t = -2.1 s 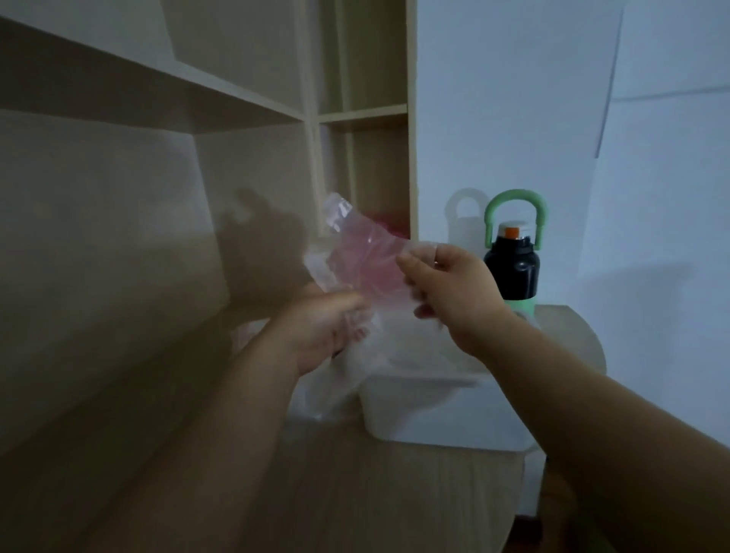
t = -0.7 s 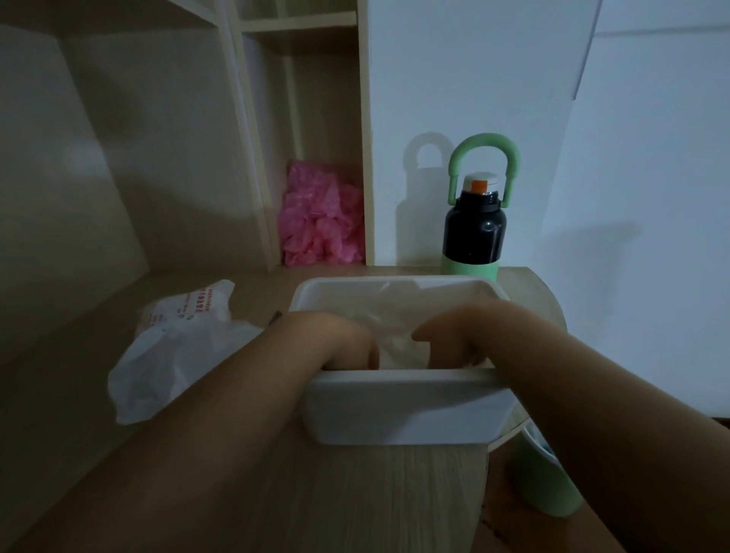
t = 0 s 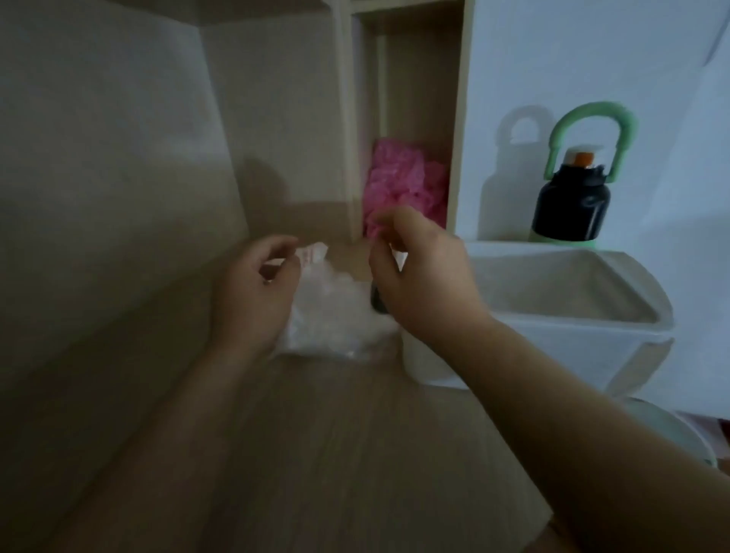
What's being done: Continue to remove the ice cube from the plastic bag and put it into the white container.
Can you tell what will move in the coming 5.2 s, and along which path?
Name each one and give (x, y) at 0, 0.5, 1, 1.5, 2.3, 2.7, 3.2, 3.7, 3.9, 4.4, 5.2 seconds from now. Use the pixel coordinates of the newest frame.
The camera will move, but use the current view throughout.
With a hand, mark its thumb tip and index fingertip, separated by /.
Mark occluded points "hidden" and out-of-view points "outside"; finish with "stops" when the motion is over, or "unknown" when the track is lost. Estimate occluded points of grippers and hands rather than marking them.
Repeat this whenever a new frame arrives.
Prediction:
clear plastic glove: hidden hidden hidden hidden (302, 303) (291, 305) (215, 305) (254, 280) (269, 261) (370, 215) (454, 229)
left hand: (304, 250)/(306, 234) (314, 346)/(304, 336) (289, 328)/(291, 329) (292, 322)/(288, 316) (277, 313)/(283, 310) (280, 317)/(290, 317) (195, 312)/(201, 308) (223, 260)/(245, 259) (241, 235)/(265, 233) (349, 177)/(367, 174) (350, 190)/(356, 182)
right hand: (379, 237)/(372, 215) (324, 349)/(331, 307) (325, 342)/(329, 297) (321, 348)/(333, 295) (315, 341)/(309, 315) (310, 356)/(295, 317) (326, 353)/(312, 334) (277, 292)/(314, 256) (281, 259)/(299, 261) (397, 212)/(398, 204) (525, 220)/(520, 220)

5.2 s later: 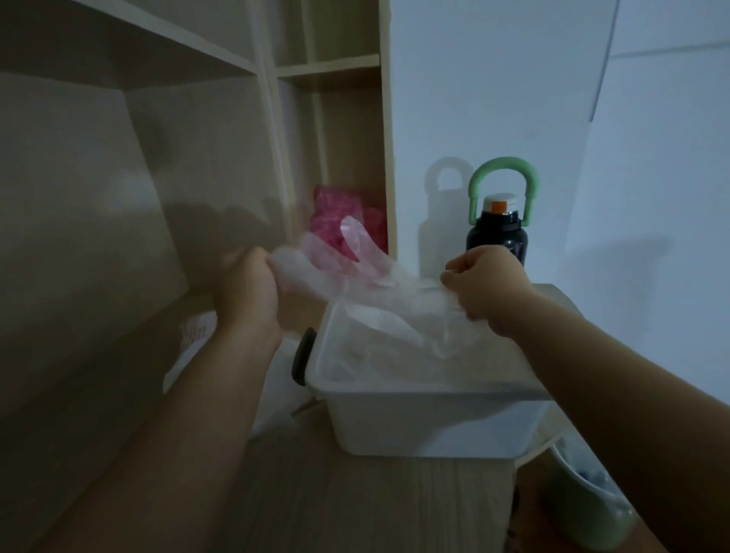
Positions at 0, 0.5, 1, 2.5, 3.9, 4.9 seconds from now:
clear plastic glove: (376, 287) (429, 334) (405, 344) (405, 344) (405, 344) hidden
clear plastic glove: hidden hidden hidden hidden (157, 422) (225, 391)
left hand: (268, 257)/(274, 248) (403, 340)/(413, 324) (404, 348)/(413, 327) (217, 399)/(223, 396) (156, 410)/(147, 407) (48, 353)/(205, 325)
right hand: (443, 274)/(441, 273) (446, 294)/(448, 263) (433, 338)/(429, 301) (259, 411)/(265, 365) (209, 420)/(219, 406) (316, 354)/(298, 361)

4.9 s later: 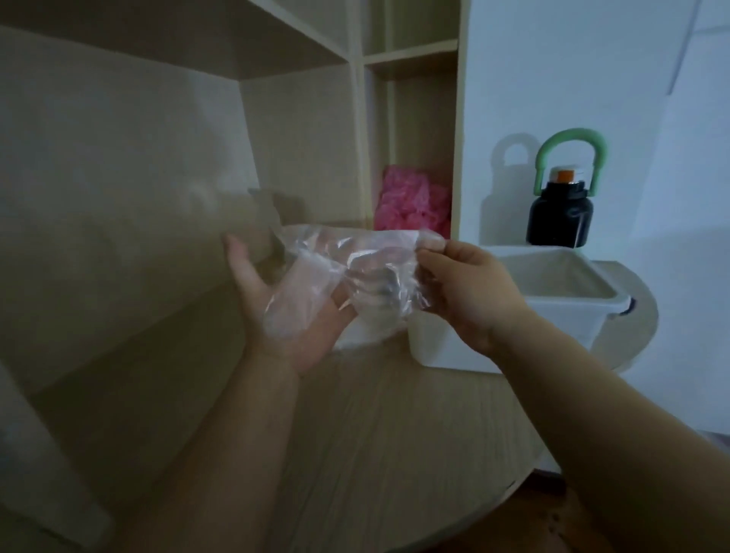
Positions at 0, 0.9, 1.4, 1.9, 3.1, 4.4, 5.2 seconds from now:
clear plastic glove: (348, 274) (464, 251) (497, 279) (473, 281) stops
clear plastic glove: hidden hidden hidden hidden hidden (326, 347) (326, 387)
left hand: (258, 221)/(345, 217) (408, 194)/(395, 174) (475, 302)/(478, 274) (476, 295)/(470, 286) (324, 326)/(324, 333) (335, 316)/(340, 325) (313, 324)/(319, 323)
right hand: (411, 257)/(401, 256) (520, 256)/(527, 232) (530, 271)/(518, 238) (515, 284)/(498, 263) (356, 331)/(356, 298) (328, 327)/(348, 273) (329, 363)/(327, 337)

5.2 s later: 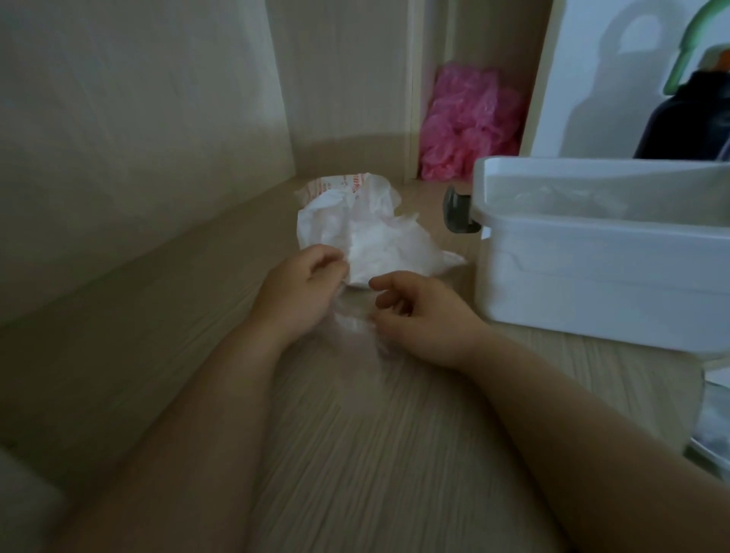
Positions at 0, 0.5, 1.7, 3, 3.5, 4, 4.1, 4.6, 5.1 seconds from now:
clear plastic glove: (359, 336) (362, 321) (395, 204) (639, 122) (638, 182) (620, 176) stops
left hand: (345, 256)/(353, 255) (353, 263)/(358, 268) (366, 191)/(367, 186) (559, 87)/(535, 44) (570, 245)/(570, 217) (589, 159)/(577, 143) (532, 118)/(532, 105) (404, 247)/(406, 225) (381, 270)/(379, 279)
right hand: (365, 307)/(363, 274) (384, 264)/(377, 266) (391, 152)/(383, 170) (681, 160)/(712, 142) (615, 229)/(619, 214) (608, 165)/(612, 133) (579, 125)/(579, 103) (488, 222)/(479, 215) (409, 266)/(402, 237)

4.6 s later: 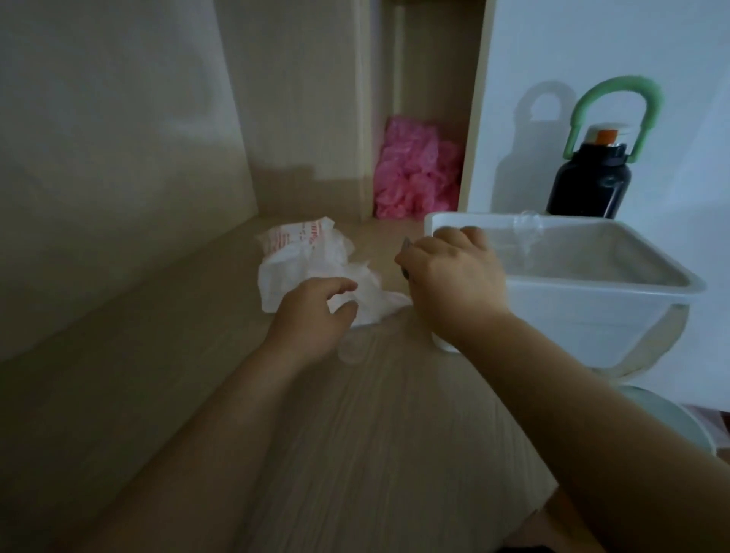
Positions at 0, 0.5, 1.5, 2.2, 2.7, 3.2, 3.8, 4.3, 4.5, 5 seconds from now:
clear plastic glove: hidden hidden (332, 291) (330, 291) (289, 276) (330, 241) (451, 165) (503, 174) (503, 165) (505, 220)
left hand: (355, 298)/(356, 277) (337, 315)/(336, 322) (302, 292)/(307, 294) (312, 293)/(319, 292) (252, 267)/(253, 261) (294, 213)/(313, 197) (363, 129)/(431, 140) (452, 181)/(461, 161) (457, 167)/(475, 154) (444, 125)/(447, 106)
right hand: (422, 277)/(414, 272) (361, 311)/(355, 284) (357, 317)/(367, 277) (337, 335)/(336, 294) (347, 313)/(349, 300) (359, 194)/(330, 208) (488, 153)/(482, 146) (562, 105)/(537, 126) (513, 159)/(518, 157) (561, 204)/(566, 212)

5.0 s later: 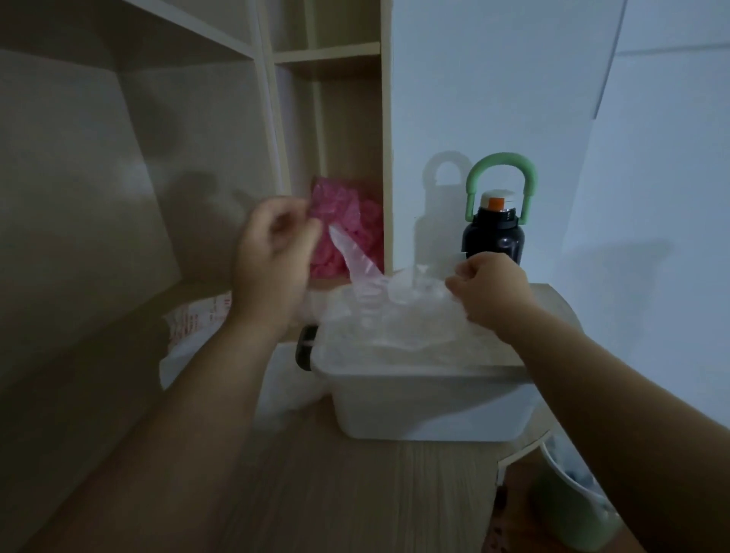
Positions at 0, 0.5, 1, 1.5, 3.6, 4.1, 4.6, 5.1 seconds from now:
clear plastic glove: (397, 299) (422, 337) (392, 337) (392, 337) (392, 337) (392, 337) (392, 337) hidden
clear plastic glove: hidden hidden hidden hidden (183, 424) (227, 413) (193, 395) (286, 279)
left hand: (318, 219)/(314, 204) (412, 360)/(418, 335) (368, 297)/(376, 277) (250, 410)/(254, 385) (113, 362)/(195, 353) (214, 404)/(230, 392) (172, 377)/(168, 373) (217, 287)/(208, 273)
right hand: (452, 277)/(455, 285) (426, 360)/(420, 325) (403, 310)/(401, 283) (241, 398)/(238, 363) (242, 395)/(250, 376) (253, 367)/(274, 361) (232, 376)/(239, 396) (338, 252)/(322, 276)

